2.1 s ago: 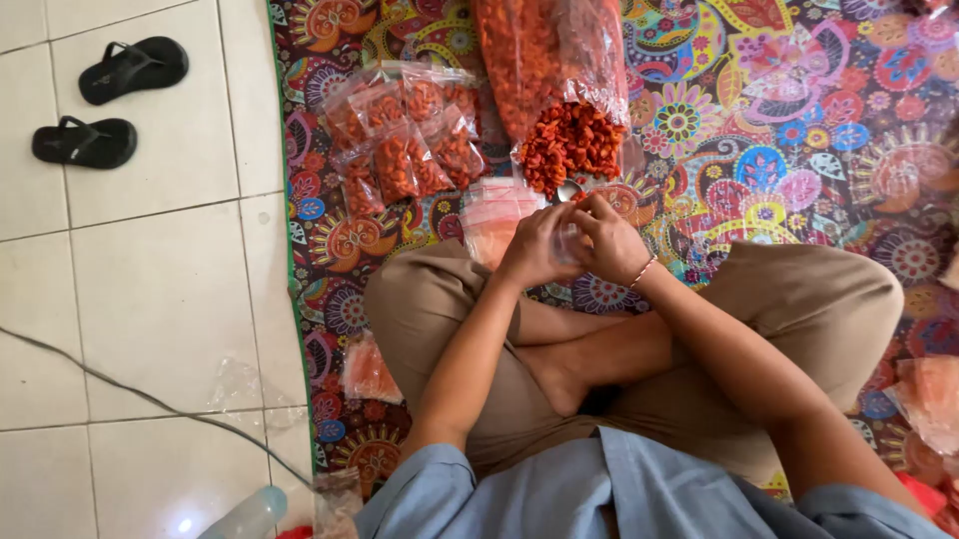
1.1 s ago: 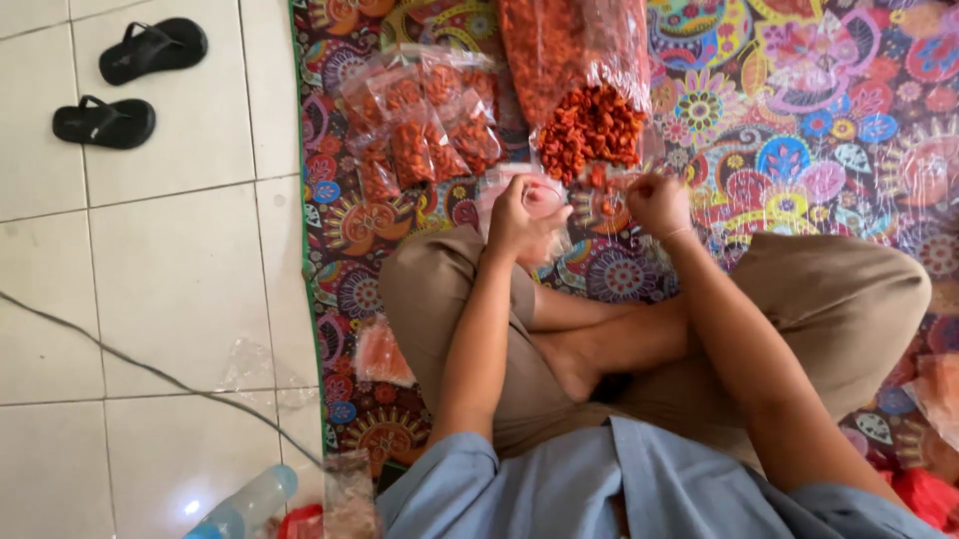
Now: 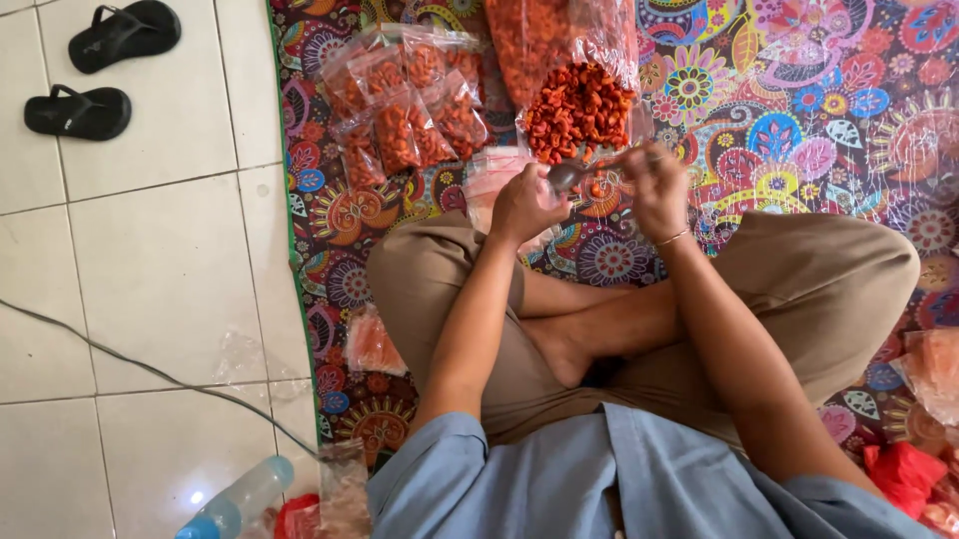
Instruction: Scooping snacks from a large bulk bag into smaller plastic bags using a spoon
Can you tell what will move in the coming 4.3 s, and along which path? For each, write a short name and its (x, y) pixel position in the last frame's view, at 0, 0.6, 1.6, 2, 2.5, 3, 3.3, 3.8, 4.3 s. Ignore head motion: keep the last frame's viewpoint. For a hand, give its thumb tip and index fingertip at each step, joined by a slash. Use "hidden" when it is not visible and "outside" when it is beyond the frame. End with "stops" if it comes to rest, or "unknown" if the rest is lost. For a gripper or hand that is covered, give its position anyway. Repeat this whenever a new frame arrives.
metal spoon: (595, 166) (634, 182) (640, 159) (641, 172) (646, 162) (609, 166) (615, 164) (625, 163) (608, 164)
small clear plastic bag: (550, 196) (571, 207) (548, 190) (573, 198) (555, 191) stops
left hand: (573, 207)/(546, 178) (593, 230)/(576, 194) (572, 210)/(546, 178) (590, 223)/(573, 190) (572, 213)/(555, 176) (577, 213)/(558, 160) (575, 212)/(558, 161) (588, 210)/(556, 175) (583, 202)/(553, 168)
right hand: (632, 151)/(618, 165) (672, 148)/(658, 163) (681, 140)/(672, 150) (681, 158)/(673, 166) (691, 156)/(677, 164) (641, 159)/(634, 162) (651, 157)/(641, 163) (671, 161)/(659, 161) (651, 143)/(640, 154)

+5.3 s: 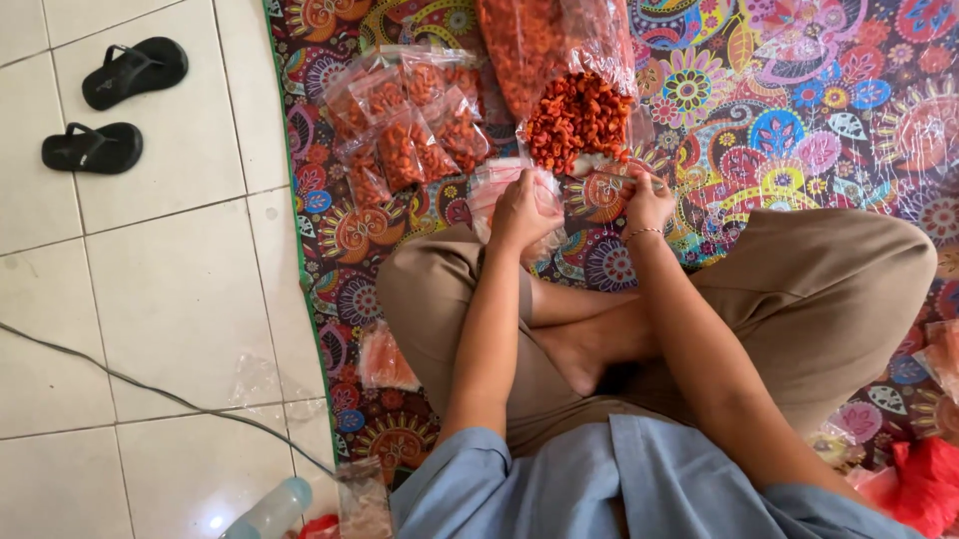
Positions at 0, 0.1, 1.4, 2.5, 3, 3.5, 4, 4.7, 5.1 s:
metal spoon: (607, 172) (608, 178) (661, 163) (650, 173) (635, 182) (620, 173) (622, 167) (604, 171) (607, 178)
right hand: (644, 171)/(636, 172) (639, 174)/(632, 176) (684, 157)/(683, 161) (695, 158)/(685, 163) (689, 177)/(678, 178) (652, 166)/(642, 170) (667, 156)/(653, 163) (635, 169)/(630, 174) (638, 174)/(631, 175)

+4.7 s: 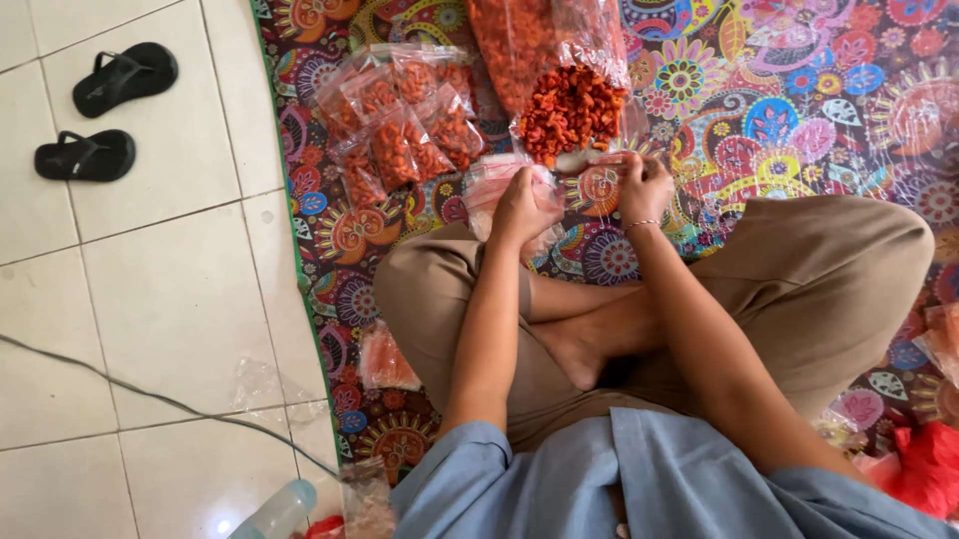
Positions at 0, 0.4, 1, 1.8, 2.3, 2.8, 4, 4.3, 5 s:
metal spoon: (598, 162) (601, 169) (614, 162) (621, 161) (604, 170) (596, 171) (586, 180) (637, 153) (618, 160)
right hand: (629, 158)/(624, 164) (633, 163)/(625, 166) (664, 152)/(650, 159) (649, 158)/(640, 161) (634, 166)/(627, 167) (624, 158)/(615, 167) (613, 164)/(602, 175) (672, 147)/(664, 153) (653, 159)/(641, 161)

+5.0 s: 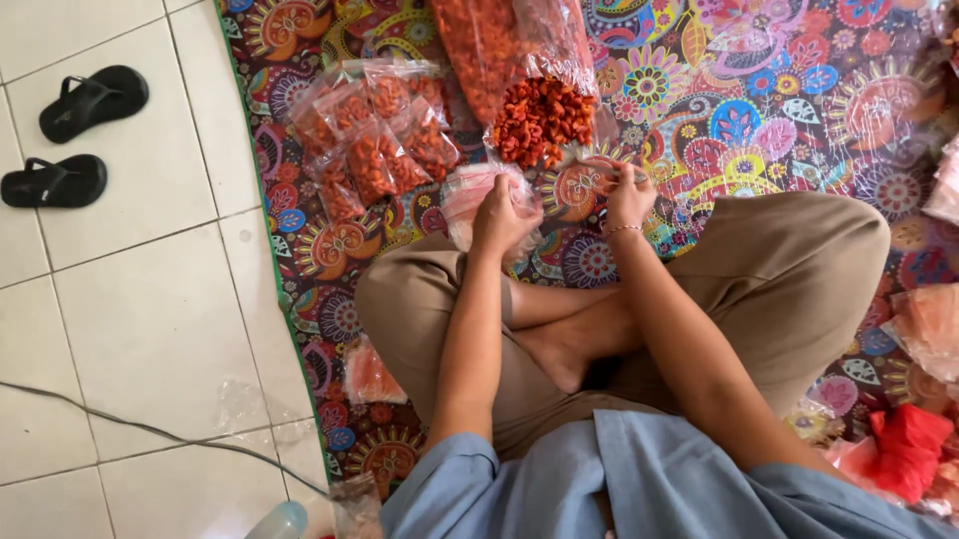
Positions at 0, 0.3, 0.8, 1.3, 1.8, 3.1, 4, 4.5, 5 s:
metal spoon: (593, 165) (585, 167) (583, 139) (550, 124) (528, 70) (558, 121) (597, 294) (585, 176) (666, 119)
small clear plastic bag: (524, 202) (527, 201) (525, 205) (537, 202) (545, 197) (543, 192) (543, 198) (539, 194) (538, 192)
left hand: (545, 217)/(516, 188) (547, 214)/(516, 187) (545, 216)/(517, 187) (556, 216)/(529, 189) stops
right hand: (627, 163)/(616, 165) (626, 158)/(614, 162) (600, 158)/(589, 144) (572, 157)/(565, 141) (530, 104)/(528, 59) (577, 152)/(561, 122) (600, 291)/(588, 279) (586, 211)/(581, 210) (669, 150)/(651, 145)

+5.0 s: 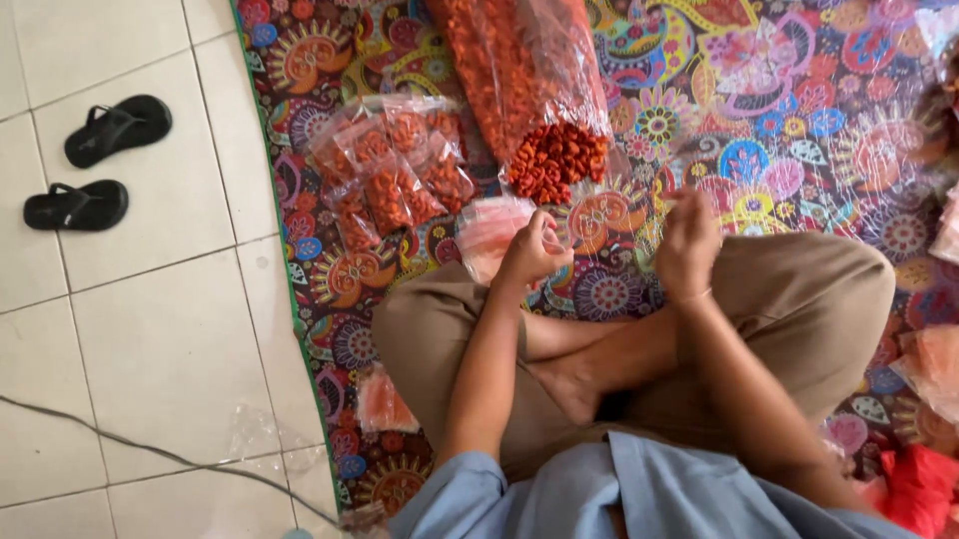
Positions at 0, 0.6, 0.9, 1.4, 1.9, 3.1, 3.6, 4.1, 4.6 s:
metal spoon: (685, 177) (558, 154) (571, 161) (572, 146) (551, 137) (610, 238) (587, 238) (592, 230) (584, 239)
right hand: (688, 205)/(670, 201) (568, 192)/(559, 156) (582, 194)/(571, 162) (574, 185)/(574, 148) (563, 174)/(550, 145) (625, 254)/(621, 254) (599, 250)/(594, 246) (605, 248)/(602, 243) (612, 253)/(604, 249)

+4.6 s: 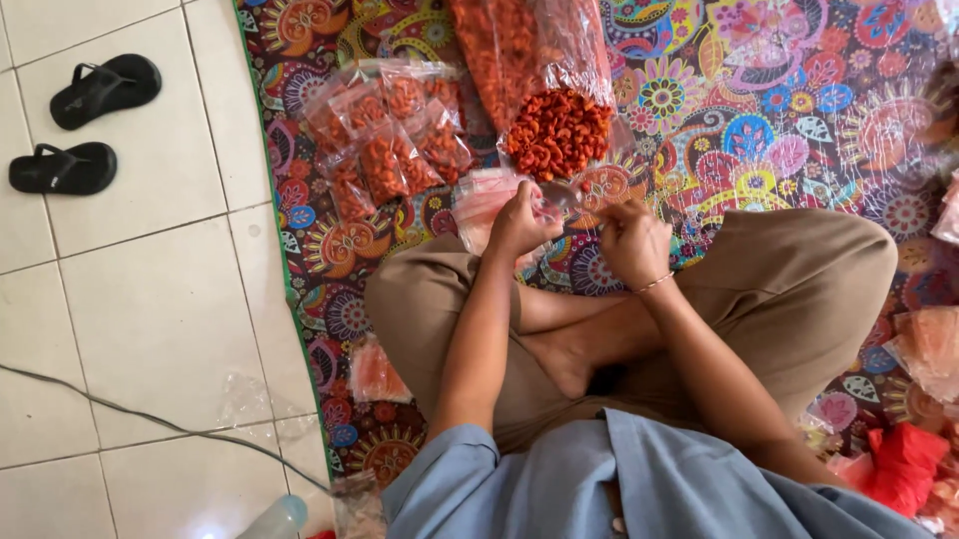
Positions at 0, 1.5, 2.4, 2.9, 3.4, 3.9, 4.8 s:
metal spoon: (581, 208) (600, 198) (642, 162) (634, 174) stops
right hand: (610, 223)/(602, 219) (619, 217)/(613, 210) (666, 163)/(662, 159) (659, 175)/(659, 172) (658, 177)/(654, 174) (669, 176)/(658, 175) (657, 177)/(650, 176)

